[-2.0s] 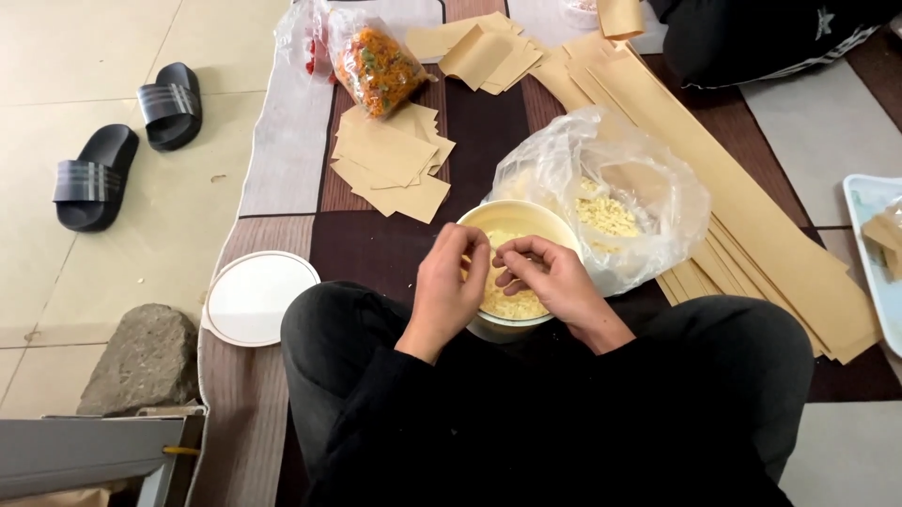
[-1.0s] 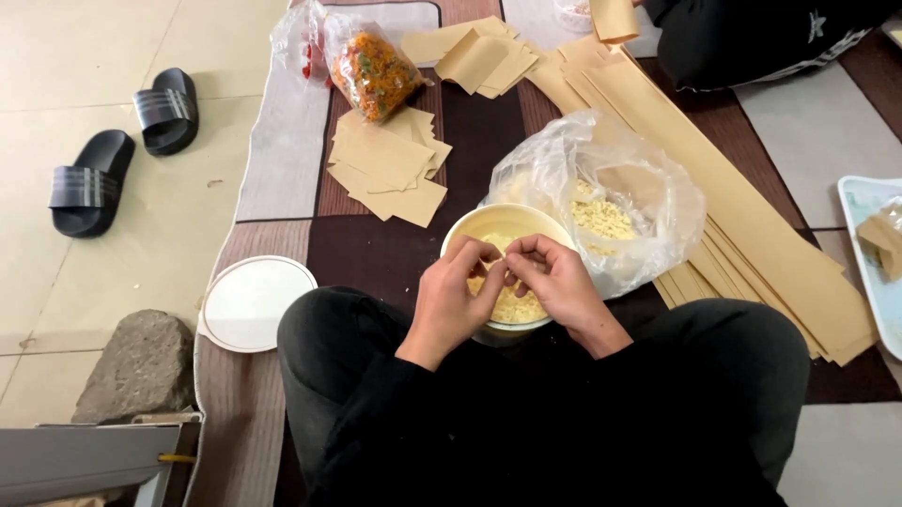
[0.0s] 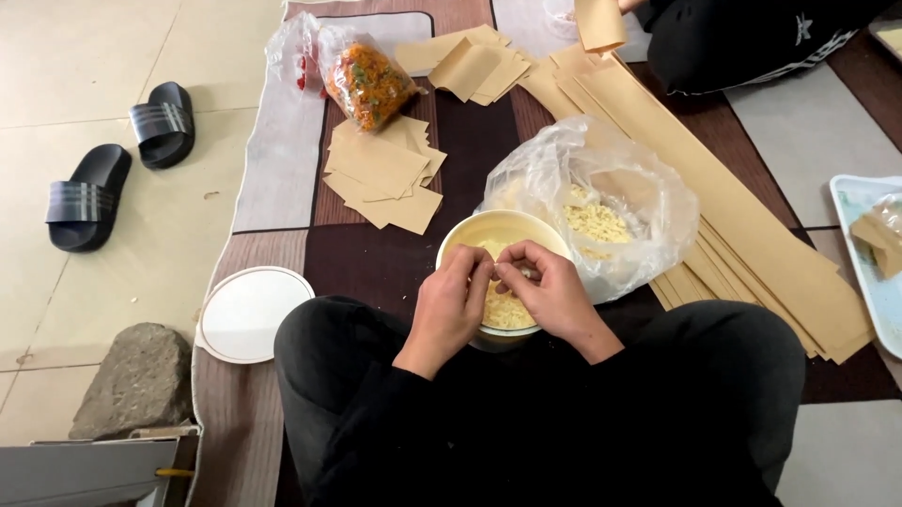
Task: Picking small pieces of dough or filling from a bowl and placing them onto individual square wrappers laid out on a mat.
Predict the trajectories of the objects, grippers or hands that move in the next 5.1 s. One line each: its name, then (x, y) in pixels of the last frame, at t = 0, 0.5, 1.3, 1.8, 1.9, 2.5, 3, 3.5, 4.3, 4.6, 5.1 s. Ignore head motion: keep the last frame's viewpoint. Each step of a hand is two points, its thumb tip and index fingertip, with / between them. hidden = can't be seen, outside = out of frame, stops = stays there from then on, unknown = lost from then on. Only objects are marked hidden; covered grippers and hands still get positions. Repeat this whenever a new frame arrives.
clump of pale yellow shreds: (496, 266) (524, 250) (495, 263) (494, 265) (494, 266) (495, 261) (490, 250) (488, 255) (484, 261) (498, 267) (507, 267)
left hand: (490, 265)/(487, 267) (471, 252)/(472, 254) (481, 260)/(481, 263) (491, 266)/(485, 268) (486, 264)/(481, 267) (496, 264)/(488, 264) (487, 261)/(487, 246) (480, 269)/(482, 267) (478, 263)/(477, 262) (463, 258)/(460, 257) (472, 257)/(471, 261)
right hand: (499, 269)/(498, 264) (535, 244)/(532, 244) (502, 265)/(497, 261) (501, 268)/(496, 267) (501, 267)/(495, 268) (503, 260)/(498, 260) (506, 254)/(494, 241) (493, 267)/(482, 254) (488, 265)/(491, 271) (497, 262)/(496, 263) (514, 253)/(510, 253)

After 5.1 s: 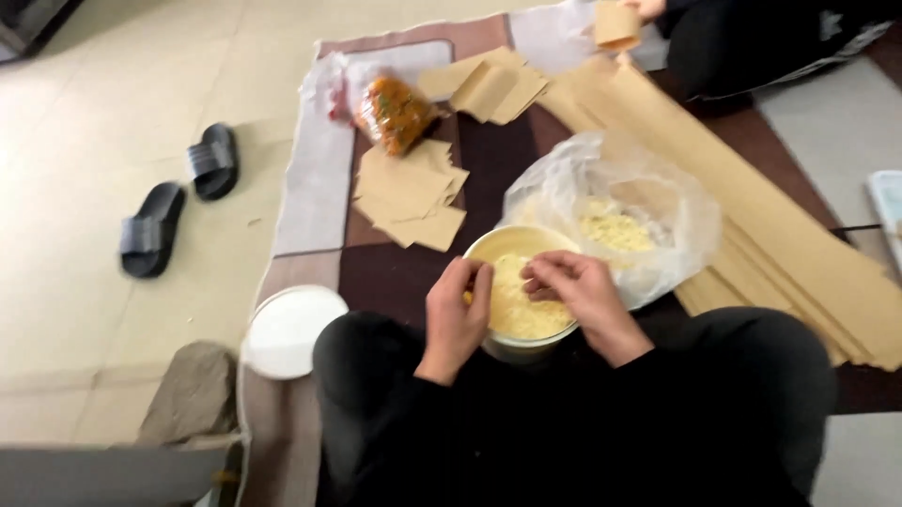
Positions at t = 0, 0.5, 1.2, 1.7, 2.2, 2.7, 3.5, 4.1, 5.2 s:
clump of pale yellow shreds: (527, 277) (517, 277) (515, 277) (532, 275) (516, 277) (521, 267) (522, 268) (514, 263) hidden
left hand: (491, 268)/(490, 272) (512, 276)/(511, 273) (511, 280)/(509, 282) (504, 279)/(501, 280) (512, 283)/(508, 276) (504, 275)/(504, 271) (508, 281)/(504, 277) (509, 265)/(507, 259) (497, 256)/(489, 258)
right hand: (533, 263)/(530, 263) (521, 281)/(520, 277) (519, 284)/(521, 276) (532, 270)/(531, 273) (522, 282)/(521, 279) (530, 270)/(524, 276) (536, 280)/(536, 281) (526, 275)/(523, 271) (553, 248)/(528, 248)

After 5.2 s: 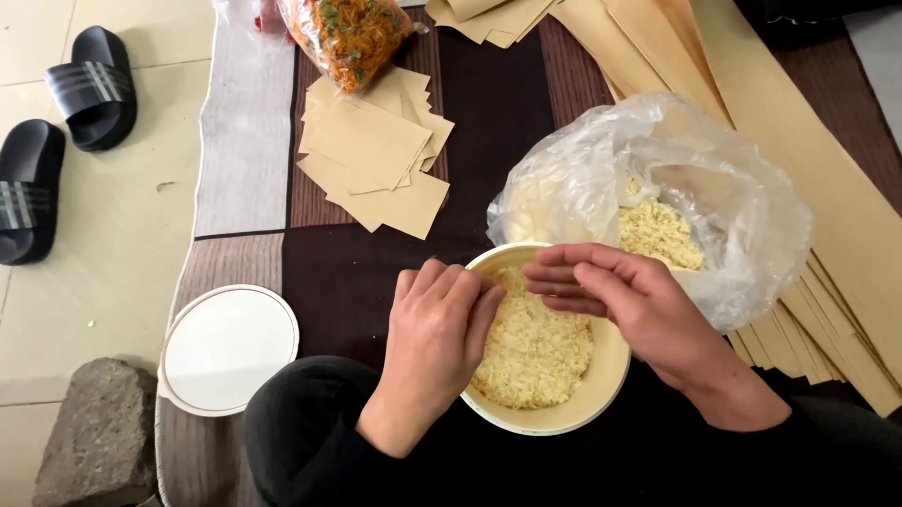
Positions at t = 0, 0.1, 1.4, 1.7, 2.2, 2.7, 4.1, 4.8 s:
clump of pale yellow shreds: hidden hidden hidden hidden hidden (609, 223) (562, 249) (554, 288)
left hand: (497, 289)/(486, 292) (503, 293)/(488, 305) (497, 303)/(486, 303) (494, 307)/(491, 291) (486, 306)/(487, 266) (481, 296)/(490, 265) (525, 306)/(517, 266) (533, 338)/(530, 303)
right hand: (578, 269)/(538, 261) (578, 267)/(539, 261) (525, 321)/(529, 307) (540, 306)/(539, 291) (647, 215)/(642, 212) (609, 232)/(615, 226) (587, 237)/(568, 218) (540, 278)/(528, 262)

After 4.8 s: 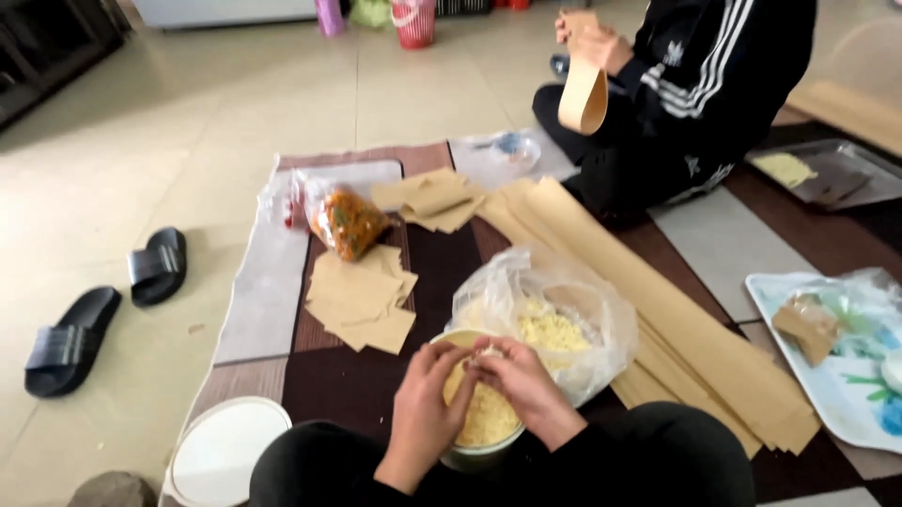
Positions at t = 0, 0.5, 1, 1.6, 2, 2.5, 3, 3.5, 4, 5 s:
clump of pale yellow shreds: (486, 353) (473, 363) (456, 365) (469, 375) (470, 373) (474, 366) (471, 374) (475, 372) (476, 376) (488, 367)
left hand: (471, 375)/(466, 351) (456, 370)/(454, 367) (444, 359)/(446, 351) (445, 365)/(452, 357) (428, 361)/(438, 348) (453, 370)/(451, 367) (454, 375)/(451, 377) (456, 376)/(453, 374) (458, 384)/(454, 385) (439, 362)/(446, 367)
right hand: (481, 357)/(472, 348) (465, 373)/(457, 364) (459, 362)/(452, 363) (450, 382)/(452, 379) (457, 376)/(458, 376) (467, 367)/(470, 364) (462, 372)/(462, 368) (464, 372)/(466, 368) (463, 377)/(463, 378) (476, 363)/(475, 369)

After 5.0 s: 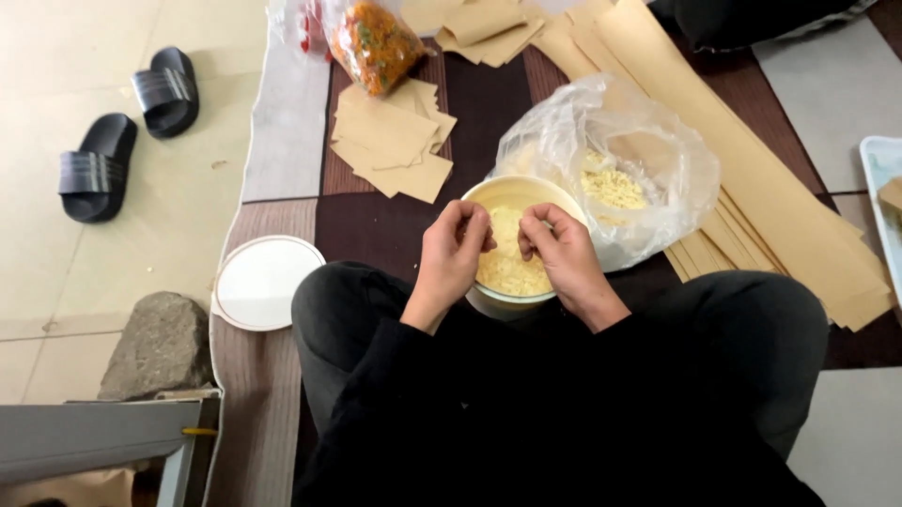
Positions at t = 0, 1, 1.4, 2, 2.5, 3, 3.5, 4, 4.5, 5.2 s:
clump of pale yellow shreds: (536, 225) (529, 234) (527, 233) (530, 223) (513, 232) (517, 233) (511, 233) (527, 229) (513, 229) (512, 232)
left hand: (481, 216)/(488, 221) (489, 222)/(494, 232) (493, 226)/(494, 234) (463, 207)/(474, 215) (496, 230)/(498, 222) (512, 248)/(505, 237) (492, 224)/(489, 230) (479, 215)/(477, 222) (496, 229)/(493, 232) (497, 232)/(491, 235)
right hand: (523, 220)/(520, 226) (504, 237)/(504, 234) (503, 238)/(502, 234) (522, 221)/(518, 223) (515, 223)/(501, 229) (520, 243)/(506, 210) (510, 240)/(501, 221) (525, 230)/(516, 207) (509, 235)/(507, 216) (508, 228)/(504, 230)

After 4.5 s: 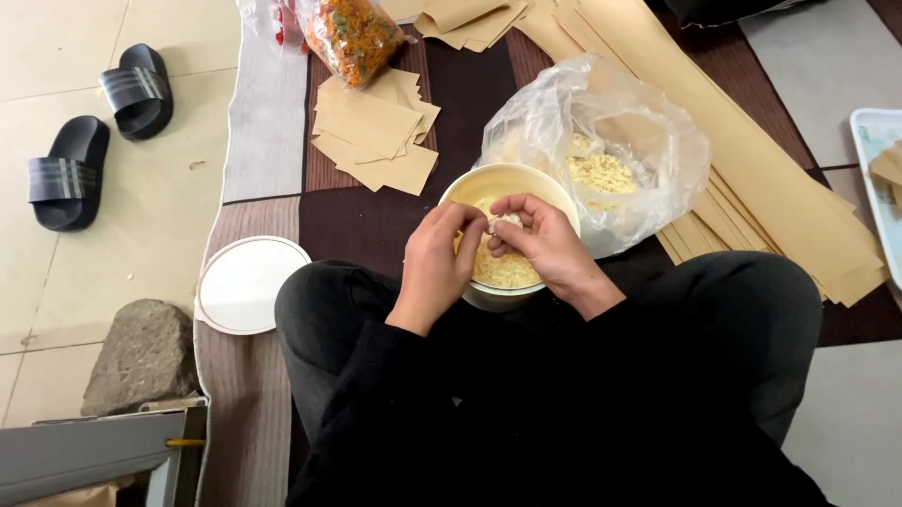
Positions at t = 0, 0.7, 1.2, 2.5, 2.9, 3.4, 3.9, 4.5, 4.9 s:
right hand: (498, 228)/(497, 208) (497, 220)/(494, 222) (498, 217)/(499, 227) (492, 223)/(492, 228) (498, 223)/(494, 229) (489, 199)/(484, 198) (493, 220)/(489, 224) (502, 223)/(497, 224) (495, 227)/(492, 229)

